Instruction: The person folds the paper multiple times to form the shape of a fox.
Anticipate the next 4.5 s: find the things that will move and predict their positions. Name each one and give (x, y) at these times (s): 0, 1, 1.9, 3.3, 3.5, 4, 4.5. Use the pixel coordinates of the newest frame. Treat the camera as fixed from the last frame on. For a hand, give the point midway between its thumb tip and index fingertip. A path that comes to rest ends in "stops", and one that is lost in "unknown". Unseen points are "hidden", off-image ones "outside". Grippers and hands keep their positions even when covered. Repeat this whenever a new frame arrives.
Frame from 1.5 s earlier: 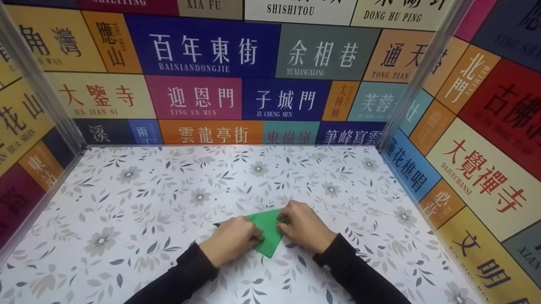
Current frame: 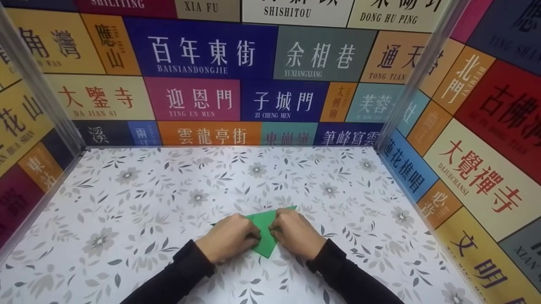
left hand: (265, 237) (258, 203) (260, 206) (252, 207) (248, 208) (241, 212) (230, 214)

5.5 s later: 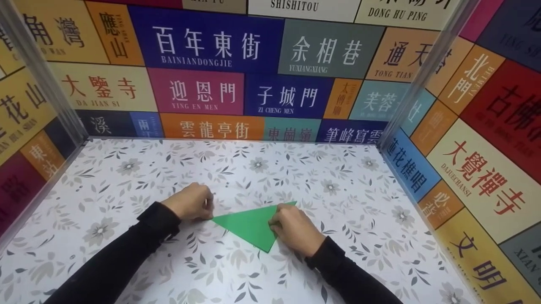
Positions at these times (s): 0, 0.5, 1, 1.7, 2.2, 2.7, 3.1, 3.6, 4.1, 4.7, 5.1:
left hand: (216, 211) (217, 212) (214, 211) (230, 206) (254, 215) (258, 224) (258, 227) (260, 224) (261, 223) (257, 220) (259, 219)

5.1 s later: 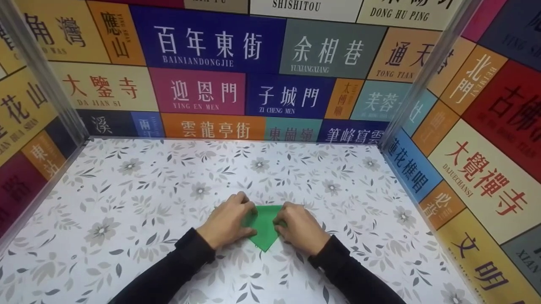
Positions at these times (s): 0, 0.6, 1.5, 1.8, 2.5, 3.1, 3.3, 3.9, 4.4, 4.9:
green origami paper: (265, 222) (262, 218) (265, 206) (267, 203) (267, 206) (267, 207) (267, 208) (266, 209) (261, 203) (261, 205)
left hand: (260, 219) (257, 204) (261, 195) (265, 195) (269, 198) (271, 199) (270, 199) (268, 198) (265, 190) (264, 192)
right hand: (280, 221) (281, 212) (282, 197) (282, 198) (280, 199) (279, 198) (279, 198) (277, 198) (271, 190) (271, 191)

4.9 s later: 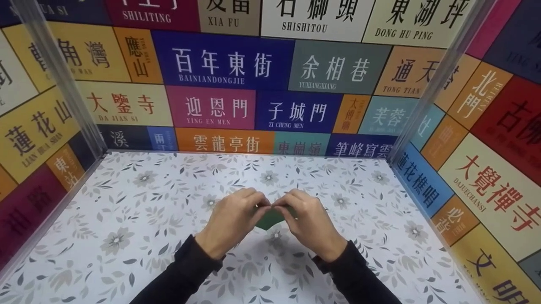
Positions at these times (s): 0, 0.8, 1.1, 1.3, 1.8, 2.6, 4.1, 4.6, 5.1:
green origami paper: (270, 217) (268, 220) (268, 219) (266, 215) (263, 209) (250, 195) (267, 215) (269, 218) (271, 219)
left hand: (274, 204) (272, 202) (272, 202) (269, 201) (263, 196) (247, 184) (270, 202) stops
right hand: (280, 203) (279, 203) (280, 202) (282, 200) (289, 196) (314, 182) (280, 201) stops

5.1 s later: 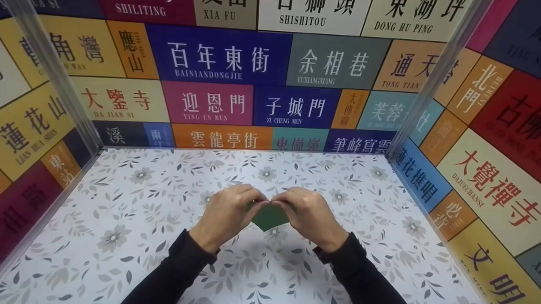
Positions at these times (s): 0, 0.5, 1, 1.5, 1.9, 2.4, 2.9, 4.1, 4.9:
green origami paper: (269, 216) (272, 208) (286, 196) (289, 194) (286, 199) (277, 210) (274, 218) (267, 227) (271, 230)
left hand: (270, 199) (262, 192) (240, 177) (237, 172) (251, 177) (263, 191) (263, 198) (256, 206) (261, 217)
right hand: (280, 198) (288, 193) (305, 182) (308, 181) (304, 185) (295, 192) (289, 198) (289, 208) (290, 210)

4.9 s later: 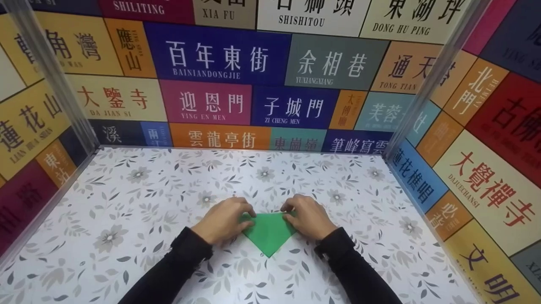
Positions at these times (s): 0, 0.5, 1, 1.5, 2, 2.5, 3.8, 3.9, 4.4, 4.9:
right hand: (288, 210) (288, 209) (282, 215) (276, 239) (272, 246) stops

